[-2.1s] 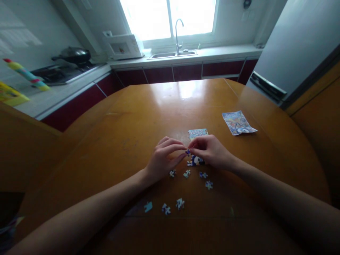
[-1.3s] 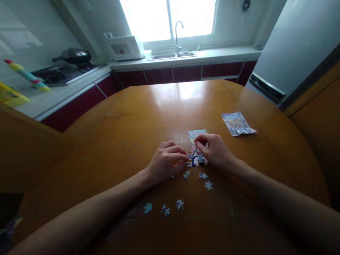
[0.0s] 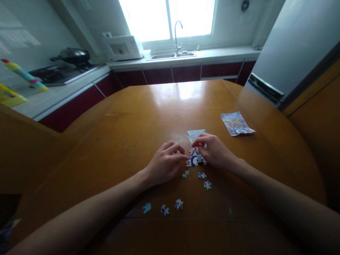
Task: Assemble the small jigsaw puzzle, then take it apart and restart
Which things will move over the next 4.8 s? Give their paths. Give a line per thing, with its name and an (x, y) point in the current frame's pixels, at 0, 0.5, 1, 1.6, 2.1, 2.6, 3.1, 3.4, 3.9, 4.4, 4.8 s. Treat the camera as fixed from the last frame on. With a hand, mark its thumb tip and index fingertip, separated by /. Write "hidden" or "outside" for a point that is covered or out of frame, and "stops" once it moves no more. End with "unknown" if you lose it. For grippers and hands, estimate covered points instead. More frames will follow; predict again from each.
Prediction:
left hand: (180, 161)/(190, 161) (179, 159)/(190, 164) (177, 159)/(191, 161) (176, 156)/(187, 160) (177, 156)/(189, 161) (176, 158)/(189, 161) (164, 142)/(174, 140) (165, 141)/(172, 142) stops
right hand: (199, 147)/(192, 150) (197, 156)/(188, 162) (199, 155)/(189, 162) (198, 155)/(189, 161) (199, 156)/(189, 161) (199, 156)/(189, 161) (199, 156)/(189, 161) (198, 156)/(189, 161) (191, 156)/(186, 158) (175, 193)/(170, 196) (178, 186)/(177, 192)

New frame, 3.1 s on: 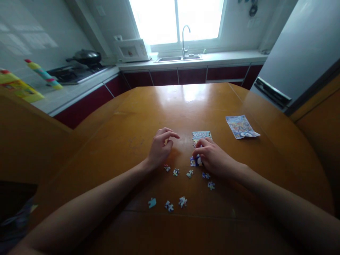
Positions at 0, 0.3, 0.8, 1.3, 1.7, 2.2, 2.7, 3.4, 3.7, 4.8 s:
purple and blue puzzle piece: (169, 206) (169, 206) (169, 206) (169, 206) (169, 206) (169, 207) (180, 182) (192, 156) stops
left hand: (170, 141)/(179, 140) (170, 140)/(178, 141) (171, 141)/(178, 142) (171, 140)/(178, 142) (171, 140)/(178, 142) (172, 140)/(179, 143) (172, 141)/(179, 144) (180, 151)/(185, 159) (179, 152)/(187, 159) (181, 154)/(192, 160)
right hand: (203, 156)/(193, 161) (202, 156)/(193, 160) (195, 156)/(191, 158) (180, 190)/(175, 193) (182, 184)/(181, 189) (173, 211)/(169, 204) (175, 202)/(174, 207) (193, 151)/(190, 156) (192, 153)/(190, 157) (202, 154)/(194, 160)

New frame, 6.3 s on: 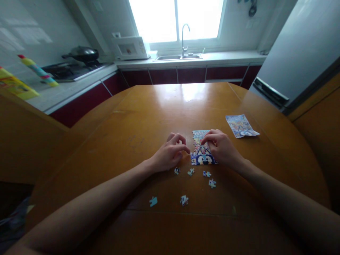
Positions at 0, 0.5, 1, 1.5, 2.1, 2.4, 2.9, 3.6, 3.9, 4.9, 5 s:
left hand: (179, 152)/(189, 154) (178, 153)/(191, 155) (177, 153)/(191, 155) (185, 154)/(196, 156) (178, 152)/(191, 155) (180, 152)/(192, 157) (177, 146)/(187, 147) (178, 146)/(186, 150) stops
right hand: (209, 142)/(201, 147) (206, 147)/(198, 153) (207, 148)/(198, 153) (206, 151)/(198, 157) (205, 148)/(197, 153) (204, 153)/(194, 158) (190, 184)/(188, 188) (185, 204)/(188, 199) (184, 204)/(189, 199) (186, 190)/(188, 193) (186, 198)/(188, 196)

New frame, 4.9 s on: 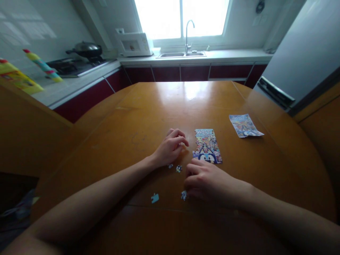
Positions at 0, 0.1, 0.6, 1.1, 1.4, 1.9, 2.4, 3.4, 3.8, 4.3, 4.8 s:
white and lilac puzzle piece: (184, 195) (184, 195) (184, 195) (185, 190) (185, 189) (198, 152) (196, 150) stops
left hand: (181, 143)/(188, 147) (181, 144)/(188, 147) (181, 144)/(188, 147) (182, 144)/(188, 148) (182, 144)/(188, 148) (183, 145)/(189, 149) (186, 149)/(195, 152) stops
right hand: (188, 188)/(190, 191) (187, 196)/(189, 194) (187, 196)/(188, 195) (191, 191)/(193, 190) (190, 191)/(192, 191) (199, 156)/(198, 157) (199, 150)/(198, 151) (202, 149)/(195, 152) (206, 143)/(200, 145) (206, 149)/(196, 154) (206, 146)/(196, 150)

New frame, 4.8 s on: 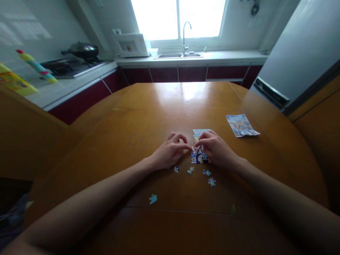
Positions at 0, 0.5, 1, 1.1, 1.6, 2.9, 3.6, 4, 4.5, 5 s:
left hand: (183, 150)/(194, 152) (183, 149)/(193, 151) (182, 147)/(190, 148) (182, 148)/(191, 149) (183, 150)/(193, 151) (178, 142)/(186, 145) stops
right hand: (204, 146)/(194, 151) (204, 148)/(193, 152) (205, 148)/(193, 152) (205, 148)/(193, 152) (204, 147)/(194, 151) (202, 145)/(196, 149) (210, 171)/(212, 175) stops

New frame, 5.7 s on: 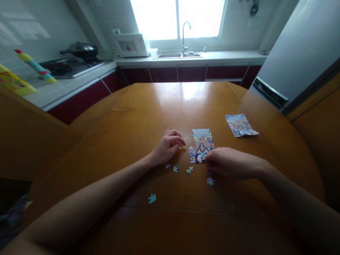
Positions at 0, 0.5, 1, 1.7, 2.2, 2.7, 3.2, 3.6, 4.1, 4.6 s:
right hand: (215, 169)/(215, 173) (218, 175)/(220, 178) (218, 175)/(217, 177) (222, 166)/(223, 169) (219, 183)/(216, 181) (213, 177)/(209, 174) (206, 148)/(205, 149) (208, 142)/(209, 145) (205, 146)/(204, 149) (193, 166)/(190, 172)

